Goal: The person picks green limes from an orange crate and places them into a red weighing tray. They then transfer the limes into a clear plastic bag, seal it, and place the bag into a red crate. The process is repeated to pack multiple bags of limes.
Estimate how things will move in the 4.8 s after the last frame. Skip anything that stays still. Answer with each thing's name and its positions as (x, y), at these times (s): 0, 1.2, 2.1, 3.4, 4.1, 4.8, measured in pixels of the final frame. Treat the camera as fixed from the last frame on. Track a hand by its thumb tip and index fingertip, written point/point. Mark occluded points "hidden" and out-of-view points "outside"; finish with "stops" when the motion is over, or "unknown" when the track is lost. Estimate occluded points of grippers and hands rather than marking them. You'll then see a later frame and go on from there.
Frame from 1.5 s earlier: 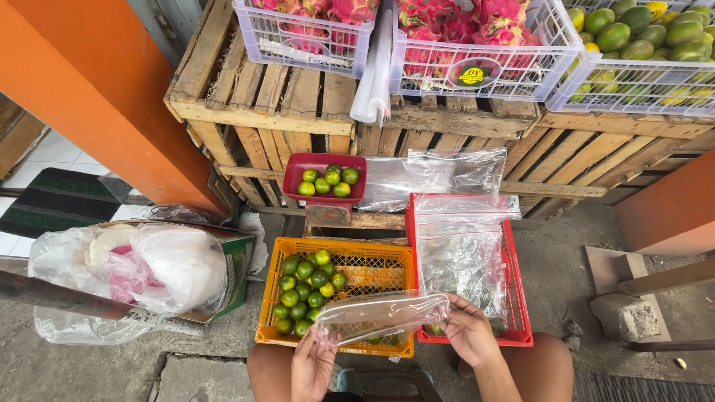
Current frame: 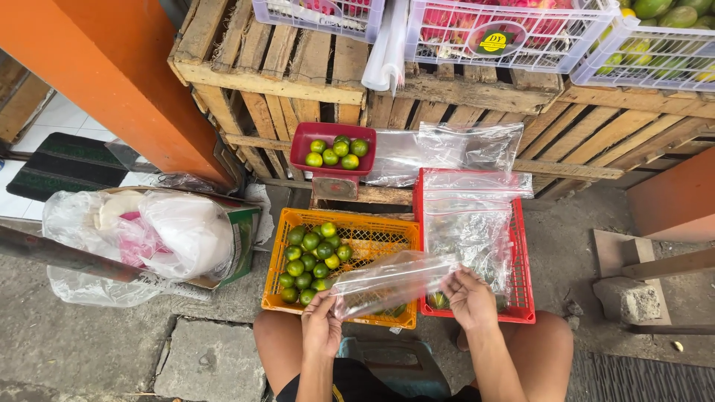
clear plastic zip bag: (393, 285) (386, 267) (389, 293) (382, 316) (379, 316) (367, 282)
left hand: (334, 294)/(334, 290) (321, 293)/(312, 281) (326, 298)/(322, 299) (303, 335)/(310, 312) (311, 338)/(307, 331) (315, 290)/(310, 276)
right hand: (457, 274)/(459, 269) (463, 273)/(460, 269) (457, 282)/(470, 285) (466, 300)/(461, 274) (451, 315)/(451, 293) (415, 305)/(422, 284)

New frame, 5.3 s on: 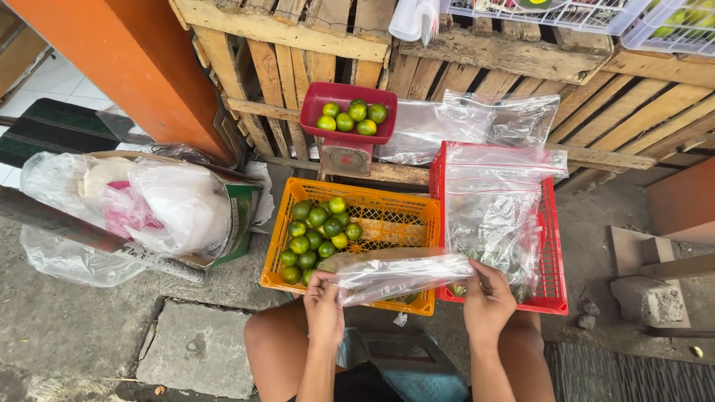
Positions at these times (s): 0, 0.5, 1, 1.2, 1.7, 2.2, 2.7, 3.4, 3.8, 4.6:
clear plastic zip bag: (400, 276) (393, 291) (392, 279) (397, 275) (385, 263) (396, 253) (397, 259) (382, 248) (388, 249) (395, 273)
left hand: (338, 282)/(333, 281) (338, 296)/(338, 301) (340, 289)/(332, 283) (348, 290)/(333, 290) (317, 300)/(315, 289) (326, 289)/(319, 276) (332, 282)/(324, 282) (325, 272)/(317, 258) (332, 281)/(314, 266) (340, 286)/(335, 276)
right hand: (473, 274)/(471, 262) (454, 272)/(447, 283) (451, 299)/(452, 270) (456, 286)/(456, 268) (459, 297)/(456, 273) (476, 278)/(477, 271) (466, 291)/(472, 265) (443, 266)/(456, 261) (457, 261)/(463, 252) (453, 276)/(456, 265)

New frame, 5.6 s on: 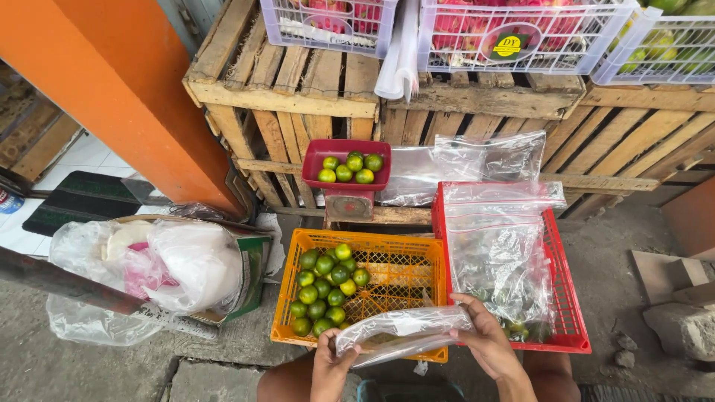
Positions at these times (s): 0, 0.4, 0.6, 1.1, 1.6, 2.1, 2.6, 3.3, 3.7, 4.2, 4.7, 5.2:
clear plastic zip bag: (402, 333) (396, 315) (392, 302) (389, 320) (371, 326) (374, 320) (377, 317) (378, 324) (389, 316) (398, 320) (388, 329) (386, 326)
left hand: (358, 345)/(343, 334) (332, 333)/(326, 323) (327, 340)/(322, 331) (336, 342)/(328, 331) (328, 357)/(322, 344) (332, 361)/(330, 331) (332, 356)/(323, 331) (330, 355)/(318, 324) (337, 356)/(328, 320) (341, 361)/(332, 320) (331, 360)/(322, 323) (333, 354)/(326, 320)
right hand: (449, 331)/(449, 296) (458, 318)/(457, 296) (466, 320)/(458, 296) (454, 330)/(436, 304) (448, 353)/(413, 326) (438, 352)/(423, 317) (454, 324)/(445, 307) (428, 350)/(426, 319) (461, 344)/(444, 318) (470, 330)/(466, 307) (462, 340)/(452, 309) (452, 345)/(441, 311)

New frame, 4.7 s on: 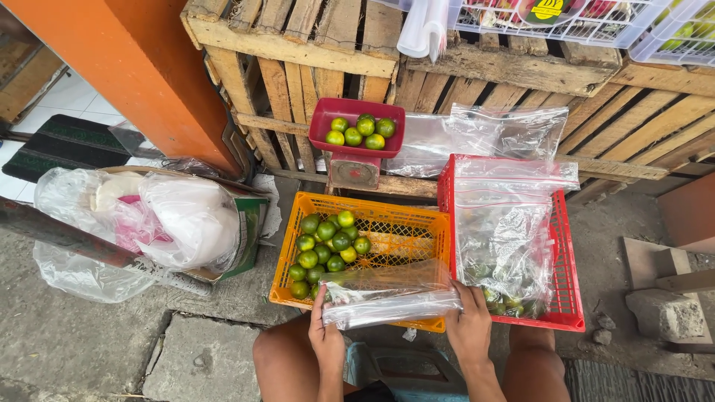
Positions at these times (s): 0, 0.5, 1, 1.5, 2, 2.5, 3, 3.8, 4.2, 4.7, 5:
clear plastic zip bag: (389, 296) (387, 292) (390, 294) (390, 261) (393, 264) (393, 265) (407, 264) (383, 247) (393, 267) (395, 275) (401, 273)
left hand: (330, 322)/(323, 286) (333, 316)/(327, 283) (337, 314)/(330, 289) (376, 274)/(373, 251) (354, 247)/(357, 241) (357, 247)/(362, 246) (392, 249)/(392, 236) (326, 242)/(322, 225) (342, 271)/(339, 270) (347, 269)/(337, 293) (343, 275)/(336, 272)
right hand: (461, 311)/(454, 281) (450, 314)/(442, 281) (439, 290)/(438, 261) (427, 258)/(419, 222) (421, 242)/(426, 214) (416, 248)/(435, 231) (427, 240)/(427, 236) (451, 248)/(448, 240) (452, 255)/(449, 250) (445, 255)/(441, 262) (460, 250)/(461, 258)

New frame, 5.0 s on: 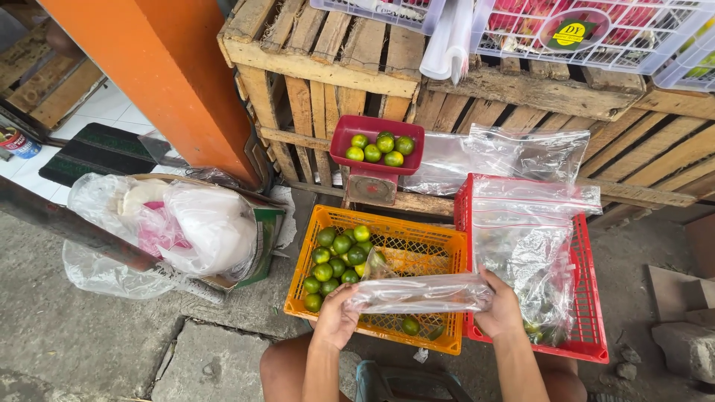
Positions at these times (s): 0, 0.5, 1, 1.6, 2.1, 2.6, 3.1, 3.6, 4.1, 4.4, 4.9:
clear plastic zip bag: (418, 290) (417, 287) (435, 295) (430, 290) (418, 292) (428, 276) (423, 283) stops
left hand: (359, 289)/(352, 286) (355, 306)/(352, 304) (411, 313)/(415, 285) (391, 279)/(398, 267) (430, 329)/(419, 307) (461, 337)/(447, 315) (424, 314)/(413, 323) (434, 316)/(443, 311) (342, 301)/(343, 293) stops
right hand: (479, 269)/(479, 278) (480, 288)/(480, 271) (457, 276)/(449, 260) (417, 308)/(422, 278) (426, 314)/(408, 265) (415, 271)/(424, 233) (413, 278)/(421, 269) (430, 295)/(423, 266) (370, 312)/(366, 308) (366, 304)/(364, 294) (368, 233)/(361, 230)

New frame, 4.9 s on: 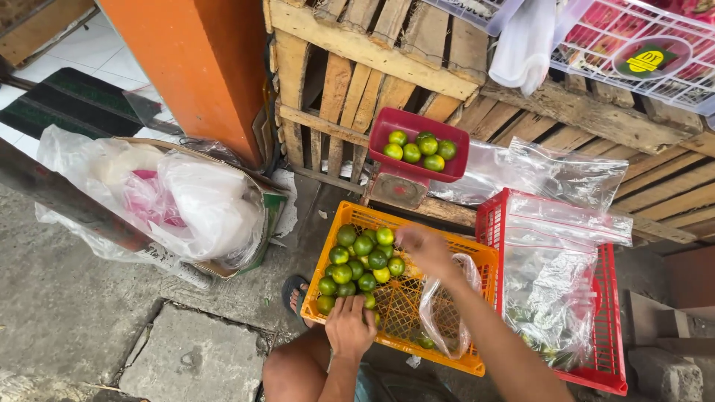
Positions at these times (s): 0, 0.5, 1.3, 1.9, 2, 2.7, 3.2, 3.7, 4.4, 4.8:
green lime: (428, 145) (427, 144) (446, 220) (460, 277) (452, 288) stops
yellow-green lime: (433, 163) (433, 163) (433, 163) (433, 163) (433, 163) (433, 163) (433, 163) (433, 163) (433, 159) (467, 171)
dark green lime: (426, 339) (426, 339) (426, 339) (426, 339) (426, 339) (425, 341) (389, 289) hidden hidden hidden
right hand: (402, 240)/(393, 235) (422, 158)/(422, 133) (446, 334)/(430, 324) (437, 313)/(433, 292) (435, 302)/(435, 295) (432, 346)/(418, 343) (385, 298)/(384, 282) (423, 248)/(418, 242) (420, 160)/(453, 149) (456, 181)/(474, 160)

